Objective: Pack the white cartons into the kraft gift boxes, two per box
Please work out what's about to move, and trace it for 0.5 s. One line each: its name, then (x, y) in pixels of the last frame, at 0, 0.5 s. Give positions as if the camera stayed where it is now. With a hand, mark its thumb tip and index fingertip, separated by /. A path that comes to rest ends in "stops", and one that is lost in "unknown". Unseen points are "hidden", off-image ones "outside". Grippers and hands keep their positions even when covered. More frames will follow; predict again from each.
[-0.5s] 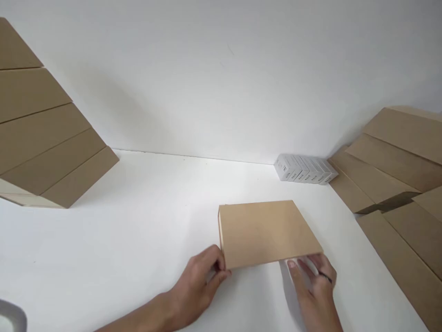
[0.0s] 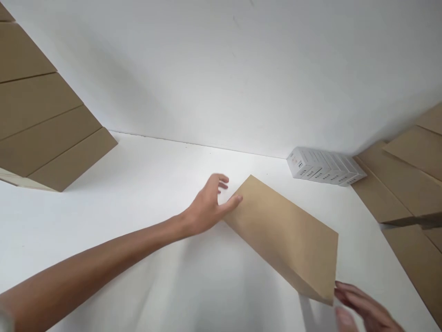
kraft gift box: (287, 235) (275, 237)
left hand: (235, 196)/(227, 182) (220, 234)/(211, 242)

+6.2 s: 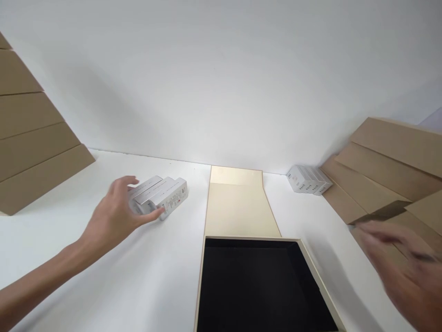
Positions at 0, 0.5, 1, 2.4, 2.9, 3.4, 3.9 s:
white carton: (170, 196) (169, 197) (168, 198) (146, 230) (162, 245) (233, 258) (236, 299)
white carton: (157, 193) (159, 193) (161, 192) (133, 238) stops
white carton: (145, 189) (148, 187) (150, 186) (130, 214) stops
white carton: (295, 178) (295, 175) (287, 175) (379, 272) (366, 295) (357, 288) (358, 289)
right hand: (359, 232)/(359, 226) (285, 180)/(299, 175) (284, 182)/(292, 180) (388, 285)/(400, 261) (376, 316)/(396, 303) (361, 310)/(384, 304) (368, 310)/(394, 307)

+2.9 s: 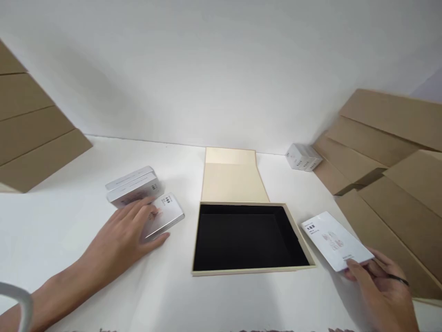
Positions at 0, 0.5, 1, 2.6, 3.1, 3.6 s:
white carton: (162, 214) (222, 214) (226, 247) hidden hidden hidden
white carton: (135, 191) (135, 191) (135, 191) (135, 191) (155, 208) (175, 193)
white carton: (336, 241) (331, 237) (331, 238) (226, 249) stops
left hand: (166, 230)/(157, 216) (209, 240)/(230, 195) (252, 254)/(236, 242) (204, 201)/(193, 183) (157, 220)/(142, 211) (181, 208)/(161, 187)
right hand: (344, 259)/(364, 250) (334, 257)/(355, 252) (340, 256)/(363, 254) (280, 268)/(277, 253) unknown

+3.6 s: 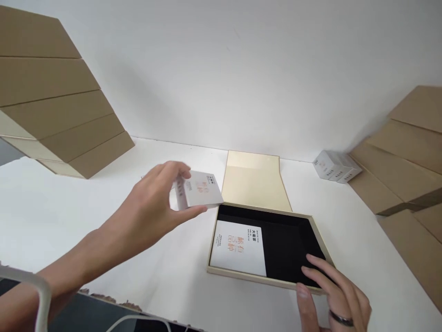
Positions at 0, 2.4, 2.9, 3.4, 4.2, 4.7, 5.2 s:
white carton: (199, 189) (301, 262) (301, 262) (301, 262) hidden hidden hidden
white carton: hidden (189, 180) (190, 202) (232, 222) (298, 259) (293, 263) (290, 263)
left hand: (202, 205)/(187, 183) (192, 183)/(194, 172) (175, 210)/(198, 193) (222, 239)/(233, 202) (257, 291)/(261, 243) (250, 281)/(262, 235) (252, 177)/(241, 169)

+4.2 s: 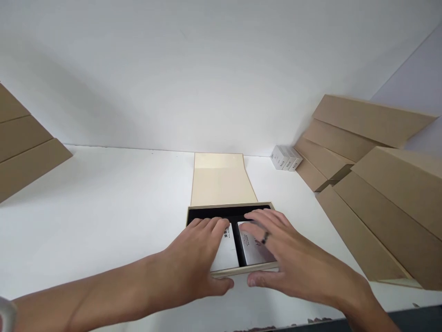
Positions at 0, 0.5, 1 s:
left hand: (224, 285)/(227, 238) (217, 278)/(228, 230) (213, 177)/(203, 170)
right hand: (250, 282)/(241, 239) (250, 280)/(245, 251) (248, 278)/(242, 256)

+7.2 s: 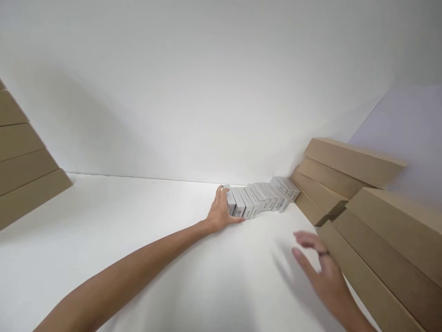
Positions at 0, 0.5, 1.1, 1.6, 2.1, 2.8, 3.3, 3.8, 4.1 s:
row of white cartons: (252, 199) (254, 192) (254, 186) (253, 184) (253, 183) (253, 183) (248, 183) (247, 185) (246, 193)
left hand: (244, 222)/(230, 190) (238, 203)/(231, 185) (251, 201)/(236, 184) (248, 188)/(236, 178) (255, 189)/(241, 177) (248, 191)/(241, 179) (241, 185)/(238, 178) unknown

